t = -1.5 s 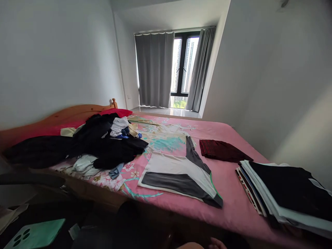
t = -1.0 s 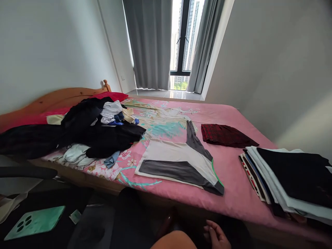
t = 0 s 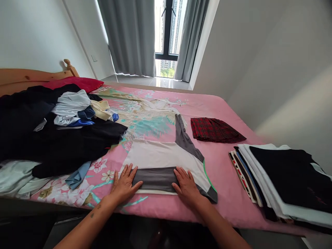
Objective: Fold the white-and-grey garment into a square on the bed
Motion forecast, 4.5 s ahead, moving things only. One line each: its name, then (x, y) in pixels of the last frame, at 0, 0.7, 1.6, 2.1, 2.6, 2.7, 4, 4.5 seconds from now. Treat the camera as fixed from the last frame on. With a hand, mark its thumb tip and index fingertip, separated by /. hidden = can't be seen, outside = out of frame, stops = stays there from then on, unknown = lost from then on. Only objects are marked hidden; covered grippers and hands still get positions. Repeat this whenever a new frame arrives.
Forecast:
white-and-grey long-sleeve shirt: (163, 165) (160, 166) (166, 172) (167, 177) (165, 173) (164, 173) (161, 172) (161, 174)
left hand: (141, 180)/(137, 166) (140, 142)/(141, 138) (133, 144)/(137, 144) (127, 163)/(132, 164) (139, 175)/(142, 164) (152, 184)/(155, 168) (192, 194)/(200, 191) (188, 207)/(195, 206)
right hand: (174, 181)/(174, 170) (184, 135)/(183, 133) (194, 126)/(196, 126) (206, 170)/(205, 169) (208, 177)/(207, 172) (207, 178)/(206, 172) (191, 164)/(189, 157) (208, 158)/(205, 153)

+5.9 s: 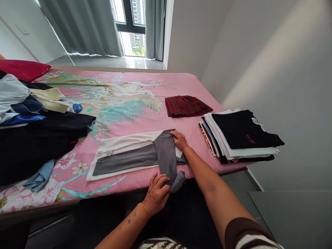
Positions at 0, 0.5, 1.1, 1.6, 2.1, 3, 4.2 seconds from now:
left hand: (167, 191)/(170, 190) (165, 201)/(171, 200) (126, 150)/(129, 150) (111, 151)/(111, 151) (109, 154)/(105, 152) (107, 147)/(106, 143) (149, 160)/(151, 157)

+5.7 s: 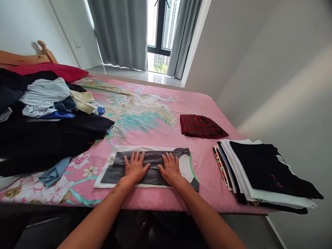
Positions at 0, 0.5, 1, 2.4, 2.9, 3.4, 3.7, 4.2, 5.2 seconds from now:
white-and-grey long-sleeve shirt: (150, 167) (150, 167) (150, 167) (160, 166) (170, 165) (172, 165) (172, 164) (175, 165) (175, 165)
left hand: (149, 163)/(145, 152) (117, 164)/(116, 156) (100, 174)/(105, 166) (137, 154)/(144, 145) (187, 166)/(184, 157) (186, 170)/(183, 159) (187, 172)/(185, 161) (171, 170)/(173, 160) (174, 177)/(173, 163)
right hand: (160, 165)/(162, 155) (154, 172)/(158, 160) (119, 168)/(117, 161) unknown

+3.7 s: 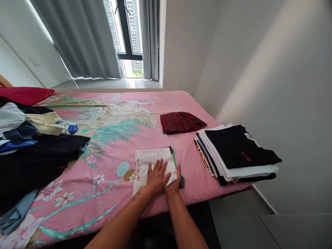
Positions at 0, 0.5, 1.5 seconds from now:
left hand: (169, 173)/(167, 162) (153, 176)/(155, 165) (157, 181)/(155, 168)
right hand: (178, 165)/(168, 160) (188, 160)/(187, 157) (232, 241)/outside

